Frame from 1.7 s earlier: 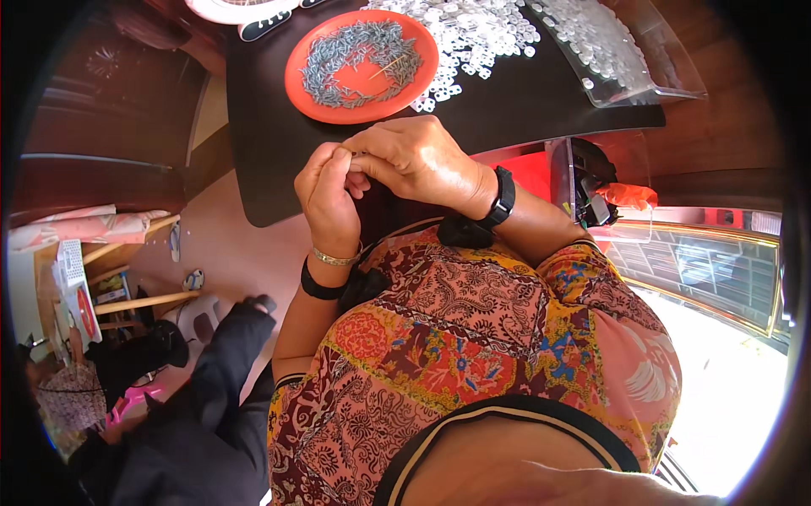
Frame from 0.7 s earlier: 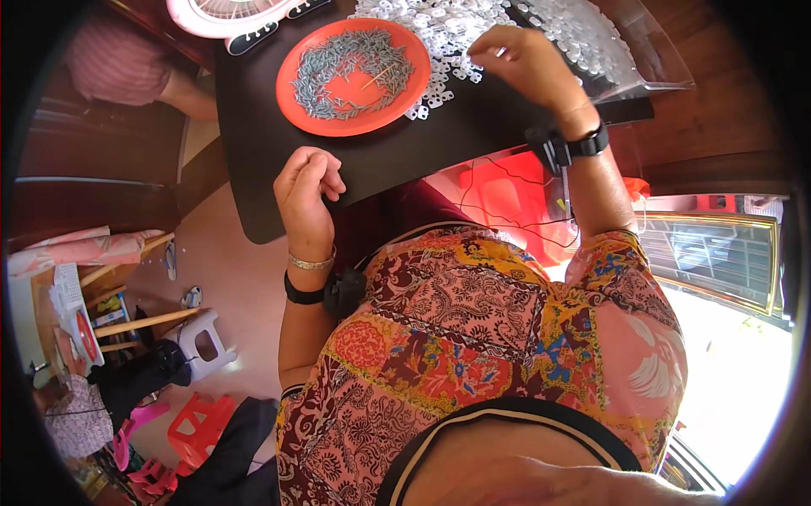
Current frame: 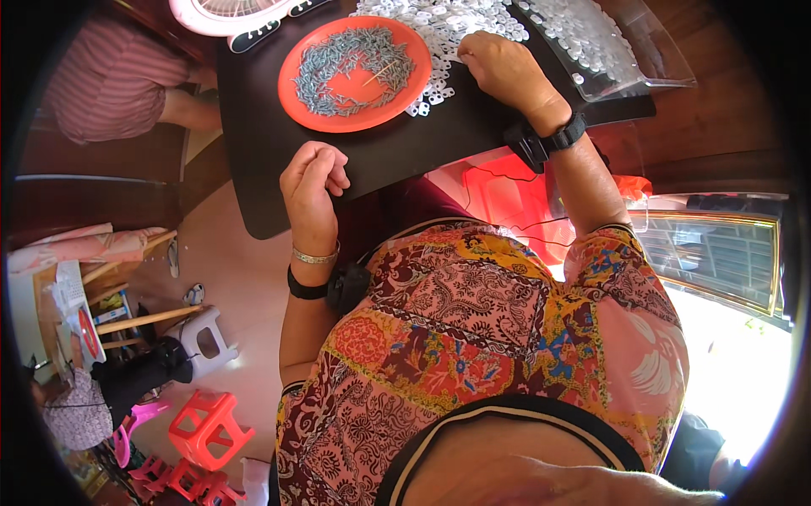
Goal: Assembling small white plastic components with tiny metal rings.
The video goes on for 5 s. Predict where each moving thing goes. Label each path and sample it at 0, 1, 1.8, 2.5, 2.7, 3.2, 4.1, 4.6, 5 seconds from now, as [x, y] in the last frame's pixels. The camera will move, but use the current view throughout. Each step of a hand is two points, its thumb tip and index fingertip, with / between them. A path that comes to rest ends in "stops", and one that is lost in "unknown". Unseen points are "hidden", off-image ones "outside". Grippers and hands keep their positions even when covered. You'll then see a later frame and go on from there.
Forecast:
white plastic cord lock insert: hidden [363, 147] [360, 153] [339, 150] [339, 151] [344, 148] [352, 144] [352, 146] [365, 149]
right hand: [466, 55]/[466, 52] [379, 149]/[371, 137] [377, 153]/[378, 149] [347, 88]/[345, 87] [347, 90]/[346, 86] [373, 65]/[371, 65] [360, 75]/[358, 67] [379, 89]/[380, 94] [373, 130]/[373, 141]

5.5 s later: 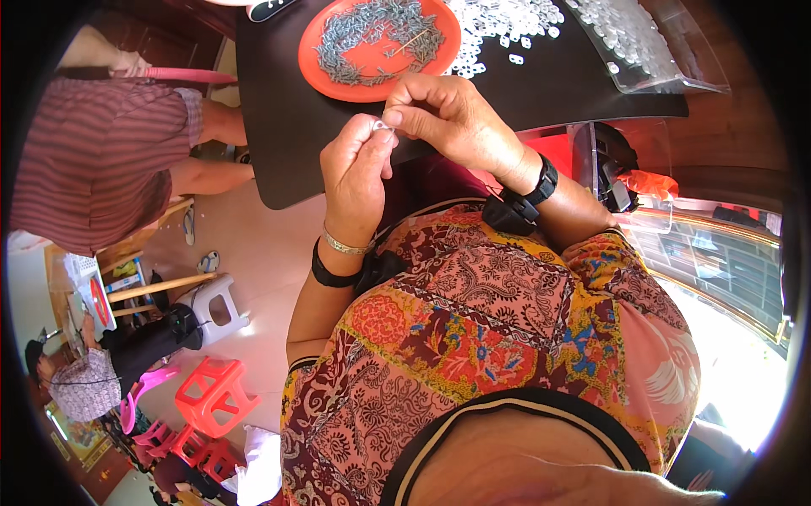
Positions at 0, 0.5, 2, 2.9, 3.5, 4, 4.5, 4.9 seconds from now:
white plastic cord lock insert: [380, 125] [383, 130] [371, 120] [388, 120] [390, 122] [387, 123] [396, 119] [398, 123]
tiny metal spring: hidden hidden [374, 111] [392, 110] [393, 113] [396, 112] stops
white two-hole plastic housing: hidden hidden hidden [418, 89] [409, 126] [396, 111] [405, 98] [405, 102]
left hand: [383, 130]/[393, 142] [393, 132]/[400, 148] [367, 120]/[379, 136] [384, 120]/[400, 137] [378, 123]/[398, 137] [377, 123]/[401, 131] [391, 118]/[400, 141] [395, 121]/[402, 142]
right hand: [390, 116]/[396, 123] [398, 123]/[406, 125] [521, 7]/[522, 3] [429, 88]/[415, 81] [414, 121]/[394, 109] [411, 111]/[407, 107] [419, 96]/[406, 90] [420, 100]/[407, 92]

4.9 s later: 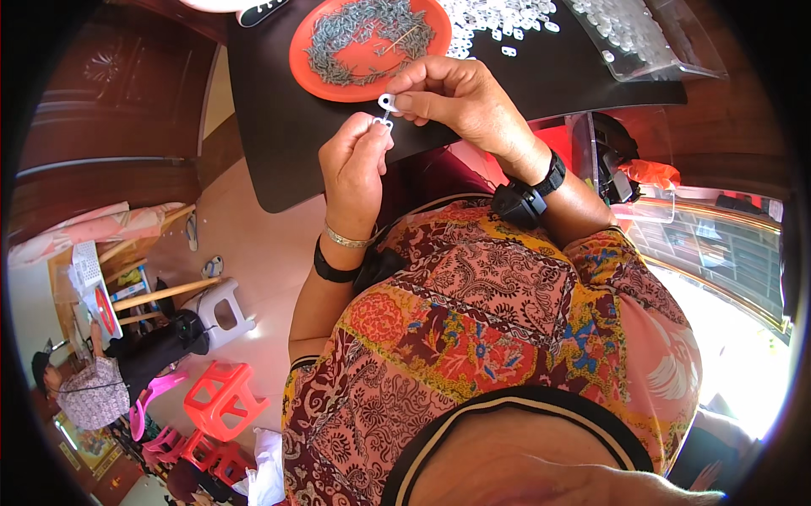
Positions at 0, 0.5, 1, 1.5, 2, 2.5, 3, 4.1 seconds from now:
white two-hole plastic housing: [388, 102] [388, 103] [385, 113] [384, 108] [389, 112] [389, 115] [390, 120] hidden
left hand: [379, 123]/[388, 144] [380, 125]/[389, 143] [383, 123]/[393, 142] [378, 118]/[395, 127] [377, 112]/[399, 116] [377, 112]/[396, 118] stops
right hand: [403, 100]/[390, 92] [402, 104]/[390, 95] [400, 112]/[389, 104] [397, 128]/[389, 106] [396, 131]/[391, 106] [396, 134]/[392, 106] [393, 134]/[385, 113] unknown

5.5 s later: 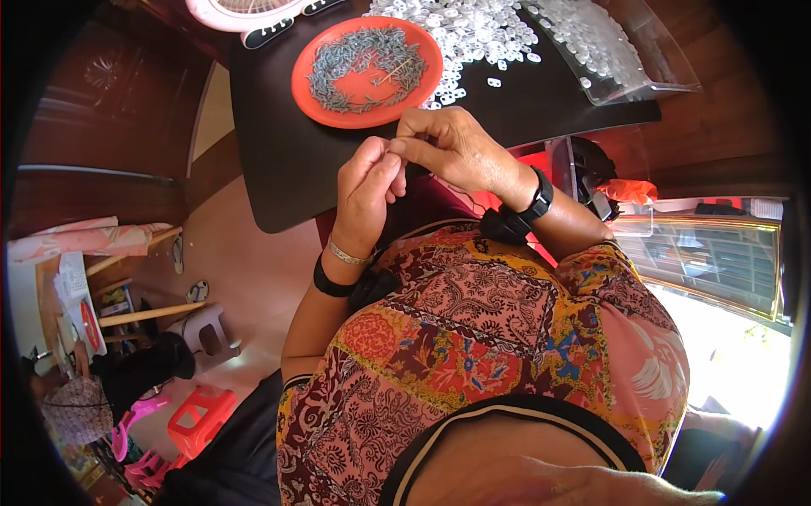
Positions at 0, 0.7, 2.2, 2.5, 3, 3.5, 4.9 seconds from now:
left hand: [392, 151]/[402, 164] [391, 158]/[391, 175] [375, 149]/[384, 164] [386, 152]/[390, 165] [389, 157]/[392, 172] [391, 161]/[389, 180] [392, 159]/[395, 172]
right hand: [398, 150]/[409, 154] [377, 70]/[374, 69] [400, 80]/[390, 82] [402, 122]/[401, 132] [396, 140]/[399, 147] [396, 147]/[404, 152] [401, 148]/[411, 149]

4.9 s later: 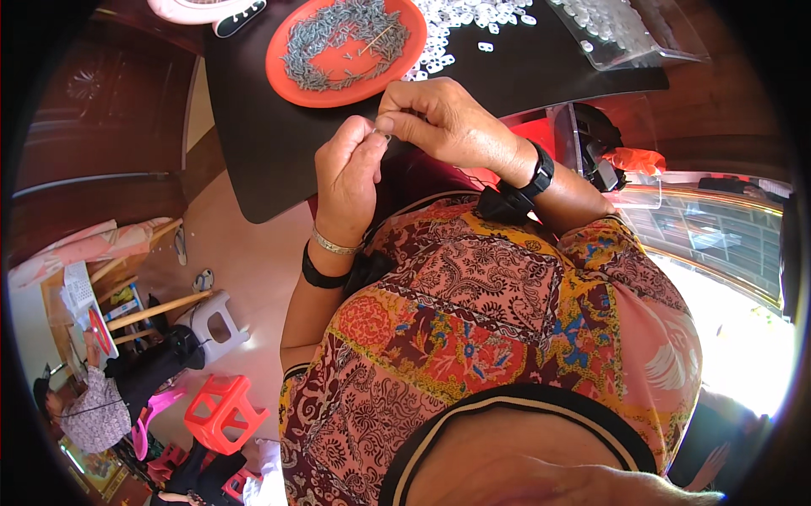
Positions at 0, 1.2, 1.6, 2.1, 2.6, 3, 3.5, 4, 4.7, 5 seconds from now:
white plastic cord lock insert: [384, 134] [360, 132] [310, 59] [301, 29] [301, 77] [321, 95] [335, 94] [339, 93] hidden hidden
tiny metal spring: hidden [363, 122] [315, 47] [305, 18] [303, 67] [324, 85] [337, 88] hidden hidden hidden
white two-hole plastic housing: hidden hidden hidden outside [326, 64] [332, 70] [337, 77] [336, 83] [346, 90] [350, 94]
left hand: [376, 136]/[380, 150] [353, 131]/[359, 146] [302, 59]/[315, 79] [291, 29]/[304, 44] [295, 79]/[313, 88] [316, 98]/[320, 114] [332, 98]/[335, 113] [330, 93]/[342, 103] [332, 87]/[347, 103] [333, 90]/[347, 111]
right hand: [384, 124]/[396, 124] [474, 20]/[476, 16] outside outside [336, 65]/[323, 57] [346, 69]/[332, 62] [351, 81]/[337, 73] [347, 106]/[333, 83] [351, 107]/[340, 82] [351, 110]/[344, 89]

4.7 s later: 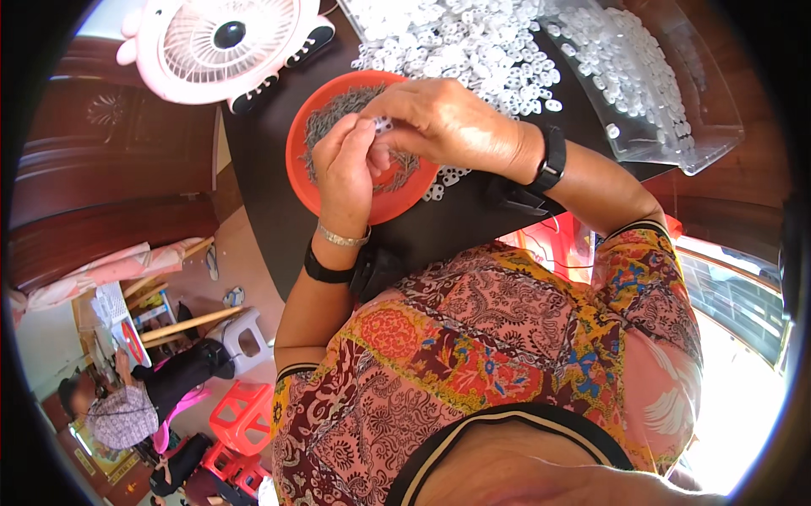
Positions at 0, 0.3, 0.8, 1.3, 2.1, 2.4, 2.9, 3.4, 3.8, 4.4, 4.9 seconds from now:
white plastic cord lock insert: hidden hidden hidden hidden hidden hidden hidden hidden [407, 87] [382, 107] [378, 102]
right hand: [387, 140]/[376, 117] [388, 143]/[379, 123] outside [458, 51]/[453, 41] [438, 75]/[442, 68] [449, 58]/[451, 51] [460, 75]/[462, 68] [455, 82]/[455, 75] [413, 77]/[407, 77] [393, 105]/[392, 104] [388, 109]/[380, 99]

